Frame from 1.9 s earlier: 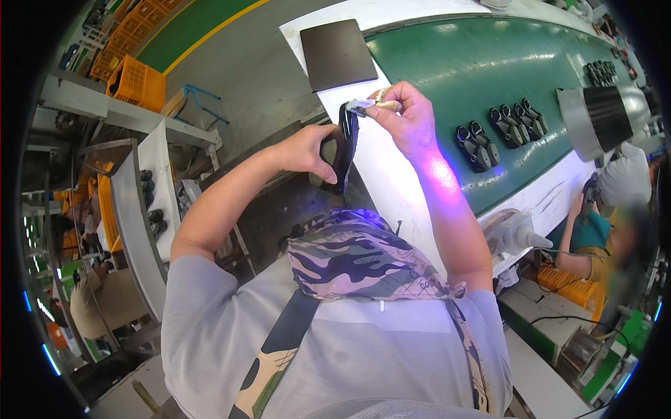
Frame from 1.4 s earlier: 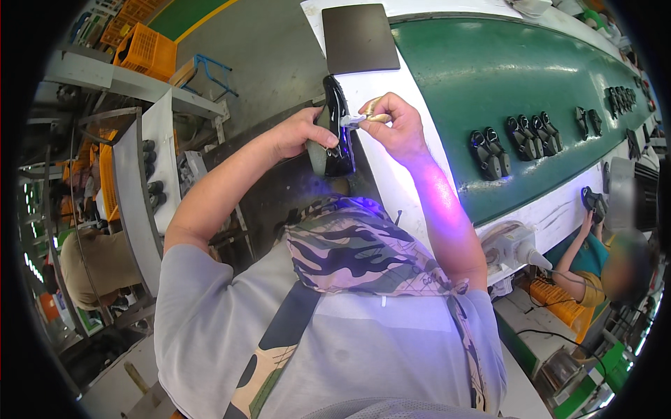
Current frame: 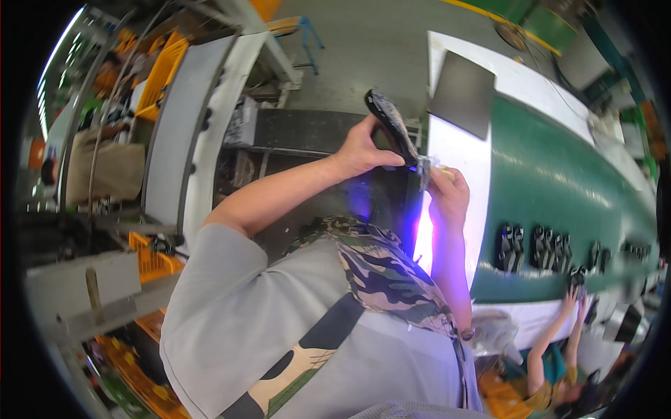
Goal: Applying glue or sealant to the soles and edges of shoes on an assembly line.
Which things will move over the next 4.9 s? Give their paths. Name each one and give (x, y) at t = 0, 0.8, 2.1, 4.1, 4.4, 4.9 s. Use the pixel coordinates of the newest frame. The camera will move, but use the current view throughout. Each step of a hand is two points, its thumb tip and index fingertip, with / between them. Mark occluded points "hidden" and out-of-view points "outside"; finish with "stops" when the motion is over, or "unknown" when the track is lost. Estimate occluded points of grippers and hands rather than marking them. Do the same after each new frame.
cloth-tipped applicator brush: (432, 172) (459, 210) (477, 339) (412, 176) (411, 192) (430, 190)
glossy black wedge shoe: (391, 128) (157, 191) hidden (163, 216) stops
glossy black wedge shoe: (505, 247) (505, 247) (524, 249) (382, 171) (376, 158) (378, 161)
left hand: (401, 160)/(396, 120) (153, 174)/(147, 172) (520, 251)/(523, 249) (372, 195)/(391, 175) (372, 176)/(385, 158) (377, 174)/(389, 154)
right hand: (434, 169)/(440, 169) (467, 208)/(467, 207) (480, 341)/(478, 343) (413, 180)/(425, 182) (410, 197)/(421, 195) (427, 192)/(437, 192)

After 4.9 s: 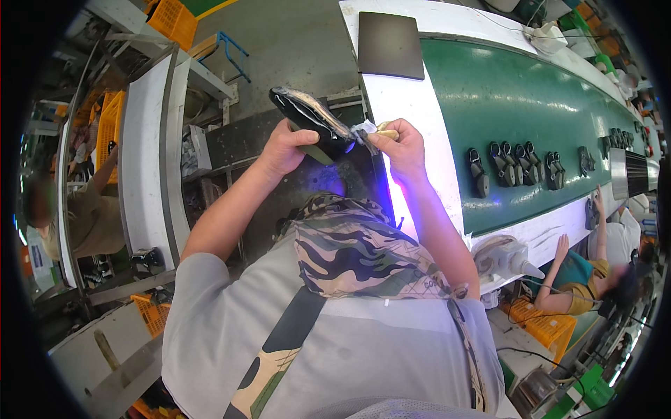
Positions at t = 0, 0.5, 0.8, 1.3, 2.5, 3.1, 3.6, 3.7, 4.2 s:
cloth-tipped applicator brush: (374, 134) (363, 136) (376, 134) (438, 171) (447, 295) (526, 218) (524, 201) (522, 204) (535, 214)
glossy black wedge shoe: (313, 125) (304, 120) (188, 124) (133, 218) hidden hidden hidden hidden hidden
glossy black wedge shoe: (478, 172) (478, 172) (478, 172) (478, 172) (473, 167) (515, 168) (500, 183) (500, 184) (495, 199)
left hand: (314, 135)/(322, 115) (326, 144)/(311, 117) (207, 132)/(188, 121) (124, 198)/(120, 191) (475, 171)/(474, 169) (506, 182)/(524, 166) (499, 184)/(520, 179) (498, 188)/(519, 181) (471, 202)/(496, 195)
right hand: (372, 137)/(381, 133) (361, 134)/(368, 131) (382, 130)/(387, 126) (440, 166)/(439, 165) (453, 299)/(450, 301) (526, 219)/(526, 224) (522, 202)/(527, 206) (521, 205)/(526, 208) (532, 214)/(536, 221)

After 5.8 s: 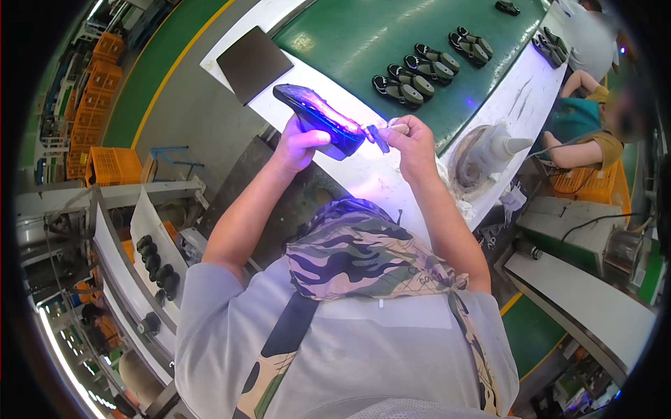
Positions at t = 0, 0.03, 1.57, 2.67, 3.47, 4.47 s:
cloth-tipped applicator brush: (385, 134) (382, 134) (384, 136) (472, 209) (469, 176) (473, 135)
glossy black wedge shoe: (320, 122) (316, 121) (101, 240) hidden hidden hidden
glossy black wedge shoe: (396, 93) (396, 93) (396, 93) (416, 75) (443, 87) (444, 125)
left hand: (325, 136)/(327, 103) (322, 137)/(322, 103) (121, 233)/(111, 235) (417, 78)/(413, 80) (411, 100)/(421, 101) (419, 129)/(430, 102)
right hand: (382, 131)/(392, 128) (379, 131)/(388, 128) (388, 128)/(397, 131) (473, 208)/(475, 211) (469, 183)/(471, 179) (474, 137)/(482, 138)

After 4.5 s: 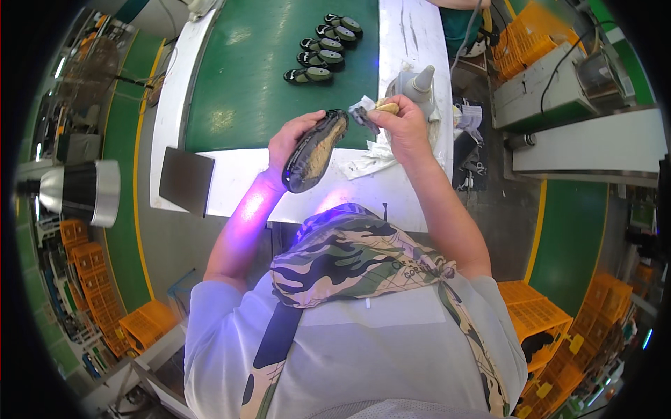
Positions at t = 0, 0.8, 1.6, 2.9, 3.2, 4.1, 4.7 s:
cloth-tipped applicator brush: (372, 111) (323, 146) (288, 157) (246, 213) (244, 217) (239, 201) (276, 183)
glossy black wedge shoe: (315, 151) (297, 186) (283, 232) (202, 268) (192, 275) (131, 404) (129, 384)
left hand: (326, 145)/(312, 121) (301, 175)/(294, 154) (301, 242)/(293, 211) (221, 250)/(220, 231) (221, 252)/(213, 238) (129, 385)/(132, 392) (134, 371)/(127, 376)
right hand: (374, 113)/(382, 107) (323, 151)/(329, 138) (288, 162)/(294, 151) (247, 214)/(251, 203) (242, 214)/(247, 204) (239, 193)/(237, 196) (277, 174)/(278, 174)

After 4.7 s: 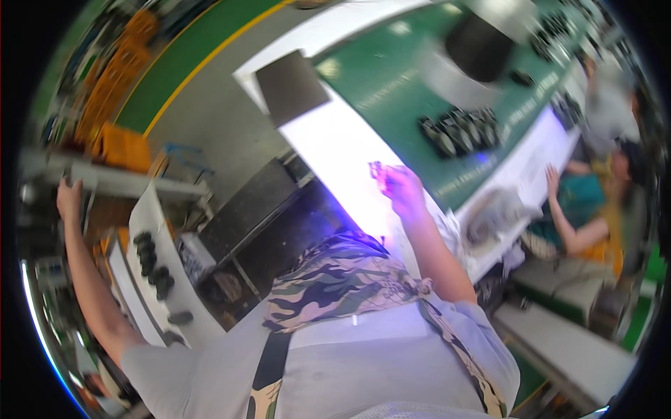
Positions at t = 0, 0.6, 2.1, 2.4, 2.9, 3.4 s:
cloth-tipped applicator brush: (381, 174) (469, 259) (474, 178) (470, 180) (477, 173) (447, 193)
glossy black wedge shoe: (436, 137) (436, 137) (423, 179) (423, 177) (421, 188) (417, 183)
left hand: (84, 170)/(73, 166) (435, 144)/(418, 151) (435, 181)/(448, 163) (433, 184)/(445, 162) (408, 211)/(429, 186) (416, 196)/(426, 186)
right hand: (390, 170)/(388, 170) (473, 260)/(474, 261) (472, 179)/(480, 181) (469, 181)/(477, 181) (475, 176)/(486, 179) (445, 197)/(457, 196)

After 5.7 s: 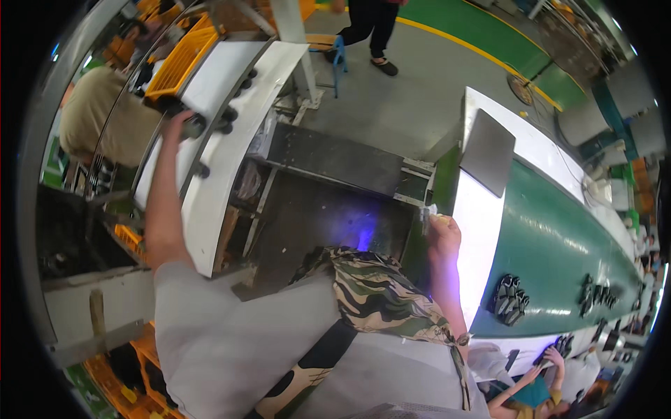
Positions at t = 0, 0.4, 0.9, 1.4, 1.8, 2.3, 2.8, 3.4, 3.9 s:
cloth-tipped applicator brush: (431, 215) (452, 241) (466, 339) (435, 373) (466, 360) (471, 372) (510, 354) (520, 355) (513, 341)
glossy black wedge shoe: (183, 117) (225, 120) hidden hidden hidden hidden hidden hidden hidden
glossy black wedge shoe: (501, 299) (501, 299) (501, 299) (494, 293) (503, 300) (528, 326) (515, 350) (505, 345) (500, 341)
left hand: (205, 105)/(202, 104) (224, 125)/(210, 116) (484, 282)/(474, 275) (497, 298)/(483, 290) (499, 305)/(493, 302) (510, 326)/(519, 323) (505, 340)/(519, 343) (482, 335)/(496, 334) (478, 338)/(486, 328)
right hand: (435, 218)/(441, 220) (453, 242)/(457, 245) (468, 340)/(467, 341) (437, 374)/(435, 375) (467, 361)/(464, 364) (476, 371)/(473, 374) (510, 354)/(510, 357) (519, 354)/(519, 359) (510, 342)/(512, 347)

